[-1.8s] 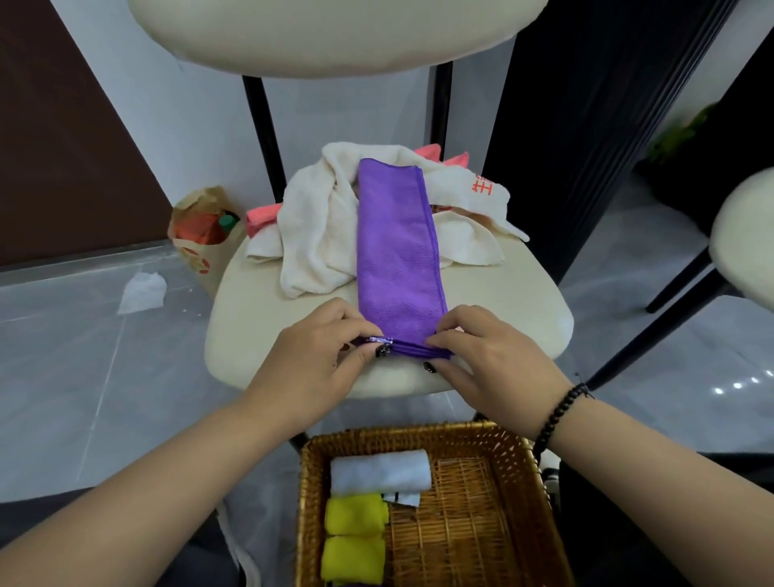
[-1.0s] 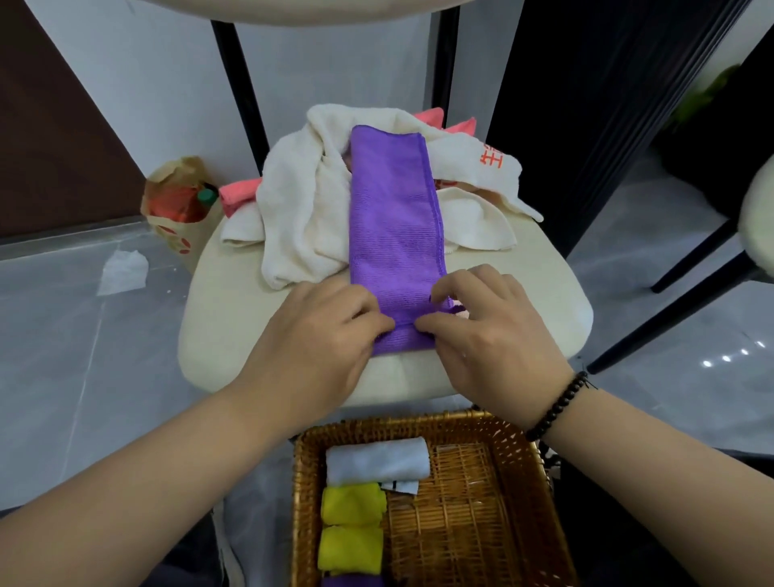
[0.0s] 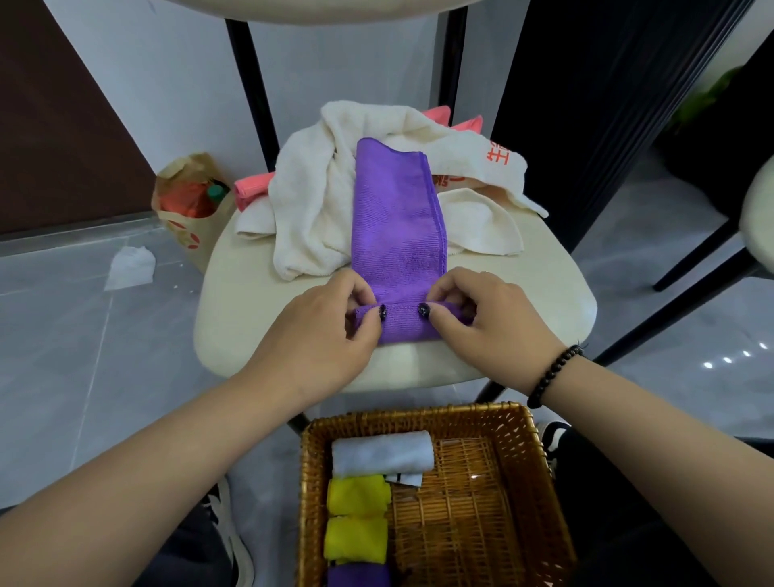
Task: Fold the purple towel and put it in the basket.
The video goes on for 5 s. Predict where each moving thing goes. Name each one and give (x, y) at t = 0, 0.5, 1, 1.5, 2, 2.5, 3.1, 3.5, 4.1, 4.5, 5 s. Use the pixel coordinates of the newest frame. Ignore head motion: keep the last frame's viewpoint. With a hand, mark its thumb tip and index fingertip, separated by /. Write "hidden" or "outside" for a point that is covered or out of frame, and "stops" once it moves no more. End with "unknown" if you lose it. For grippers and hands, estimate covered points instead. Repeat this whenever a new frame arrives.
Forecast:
purple towel: (399, 240) (399, 240) (399, 250) (401, 253) (403, 260) (406, 288) (421, 287) (435, 280) (426, 263) (421, 264) (417, 261)
left hand: (377, 306)/(374, 305) (372, 324)/(383, 304) (366, 322)/(376, 307) (387, 345)/(378, 312) (397, 353)/(387, 332) (378, 266)/(389, 238) (431, 208)/(420, 176) (432, 222)/(424, 172) (423, 310)/(446, 285) (425, 373)/(434, 306) (413, 346)/(409, 319)
right hand: (425, 301)/(426, 303) (421, 328)/(419, 307) (429, 320)/(423, 316) (419, 312)/(419, 307) (421, 351)/(416, 322) (432, 376)/(420, 360) (453, 375)/(440, 362) (464, 359)/(448, 344) (457, 354)/(440, 332) (455, 355)/(437, 332) (455, 326)/(429, 317)

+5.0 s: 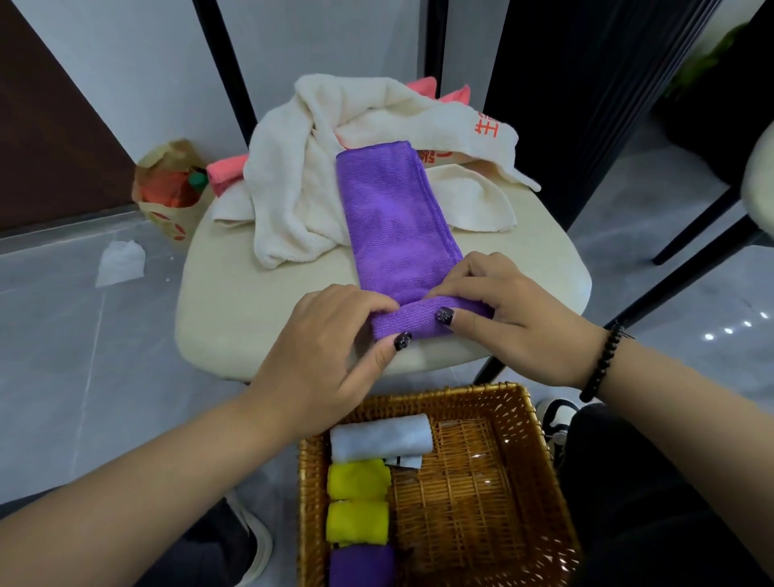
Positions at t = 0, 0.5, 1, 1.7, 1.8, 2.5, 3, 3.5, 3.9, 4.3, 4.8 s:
purple towel: (399, 242) (399, 237) (400, 238) (406, 251) (406, 251) (406, 252) (406, 252) (406, 249) (407, 254) (410, 250) (403, 259)
left hand: (397, 331)/(393, 303) (395, 303)/(401, 284) (386, 323)/(389, 282) (385, 328)/(389, 287) (387, 324)/(390, 288) (386, 332)/(391, 290) (389, 318)/(391, 286) (401, 310)/(390, 263) (405, 305)/(390, 287) (404, 322)/(395, 265) (394, 324)/(384, 290)
right hand: (440, 309)/(414, 301) (435, 291)/(425, 278) (440, 317)/(424, 276) (436, 316)/(425, 290) (435, 327)/(425, 291) (436, 334)/(426, 283) (439, 331)/(429, 277) (438, 299)/(430, 278) (428, 301)/(421, 246) (432, 303)/(431, 277) (435, 315)/(426, 267)

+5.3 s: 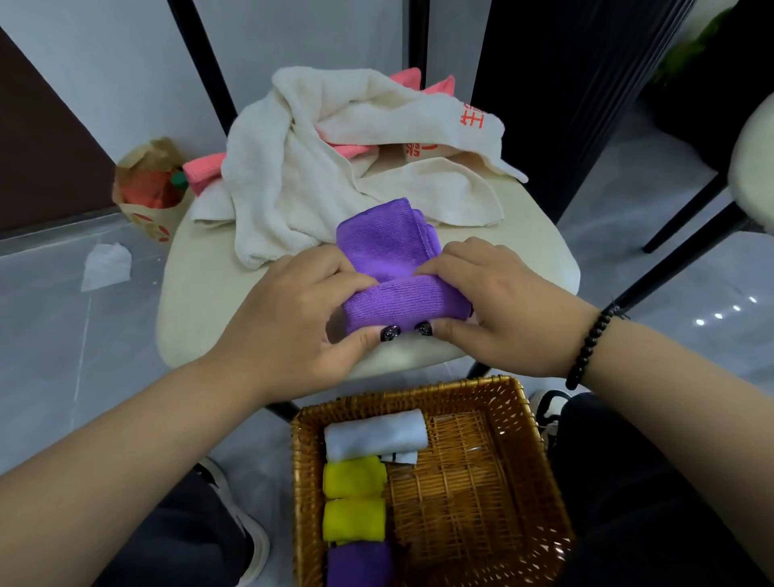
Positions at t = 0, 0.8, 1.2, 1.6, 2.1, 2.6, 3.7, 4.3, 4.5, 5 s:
purple towel: (394, 272) (397, 282) (399, 281) (395, 262) (339, 254) (402, 390) (448, 420) stops
left hand: (383, 327)/(374, 286) (394, 298)/(381, 292) (387, 290)/(371, 273) (354, 246)/(324, 254) (350, 258)/(375, 263) (402, 395)/(422, 373) (446, 420)/(438, 417) (401, 448)/(403, 446) stops
right hand: (424, 318)/(409, 277) (412, 309)/(401, 263) (405, 293)/(395, 255) (398, 273)/(412, 258) (369, 308)/(371, 256) (409, 346)/(396, 300) (458, 420)/(460, 416) (460, 422)/(471, 416) (456, 421)/(467, 417) (453, 415)/(470, 425)

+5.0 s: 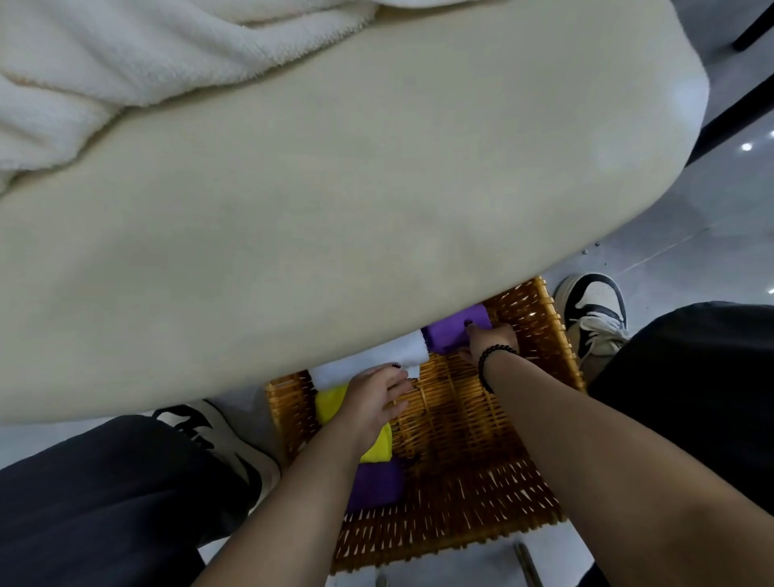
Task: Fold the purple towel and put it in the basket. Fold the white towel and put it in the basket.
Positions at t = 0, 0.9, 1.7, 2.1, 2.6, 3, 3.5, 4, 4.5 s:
purple towel: (456, 329) (444, 345) (462, 347) stops
white towel with red lettering: (121, 48) (121, 48) (121, 48) outside (216, 67) (249, 180) (248, 239) (258, 265) (215, 293)
left hand: (397, 370)/(403, 368) (408, 386)/(418, 374) unknown
right hand: (461, 321)/(481, 327) (440, 341)/(467, 319) (203, 48)/(216, 114) (249, 18)/outside outside/(295, 64) (132, 68)/(291, 99) unknown

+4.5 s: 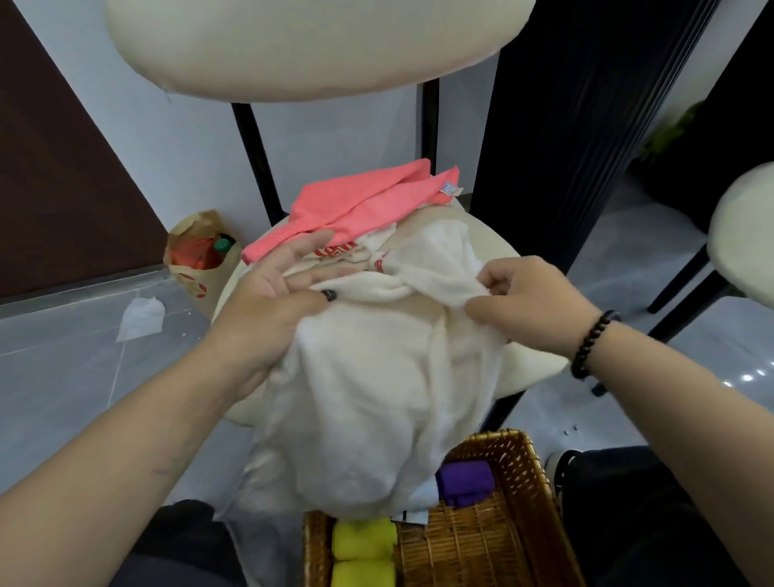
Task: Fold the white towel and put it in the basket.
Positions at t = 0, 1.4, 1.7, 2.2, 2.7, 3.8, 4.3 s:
white towel with red lettering: (377, 375) (403, 406) (393, 375) (394, 404) (456, 341) (427, 356) (417, 363)
left hand: (328, 308)/(340, 235) (383, 352)/(383, 351) (348, 264)/(358, 250) (404, 277)/(431, 277) (395, 317)/(395, 317) (327, 307)/(335, 293) (260, 262)/(268, 272)
right hand: (462, 303)/(472, 306) (441, 294)/(447, 302) (471, 243)/(468, 254) (431, 294)/(414, 227) (667, 99)/(695, 111) (585, 184)/(570, 200) (519, 276)/(521, 264)

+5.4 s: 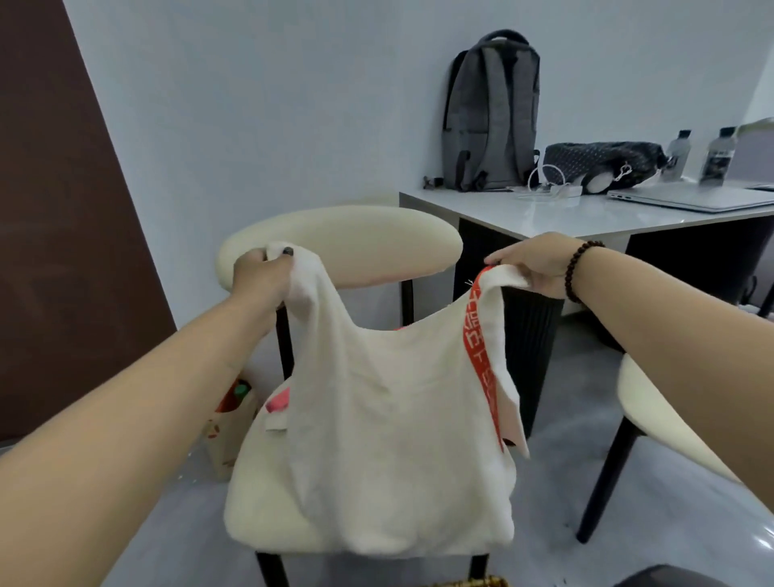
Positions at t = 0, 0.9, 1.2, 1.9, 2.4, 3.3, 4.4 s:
white towel with red lettering: (399, 430) (444, 410) (438, 432) (422, 498) (357, 522) (383, 496) (381, 473)
left hand: (288, 253)/(289, 254) (403, 272)/(422, 267) (391, 298)/(415, 290) (374, 352)/(397, 356) (305, 394)/(326, 399) (280, 411)/(287, 422) (328, 397)/(320, 396)
right hand: (492, 269)/(482, 267) (425, 259)/(449, 277) (424, 286)/(436, 294) (384, 358)/(408, 370) (395, 538)/(403, 550) (483, 431)/(507, 431) (343, 394)/(337, 379)

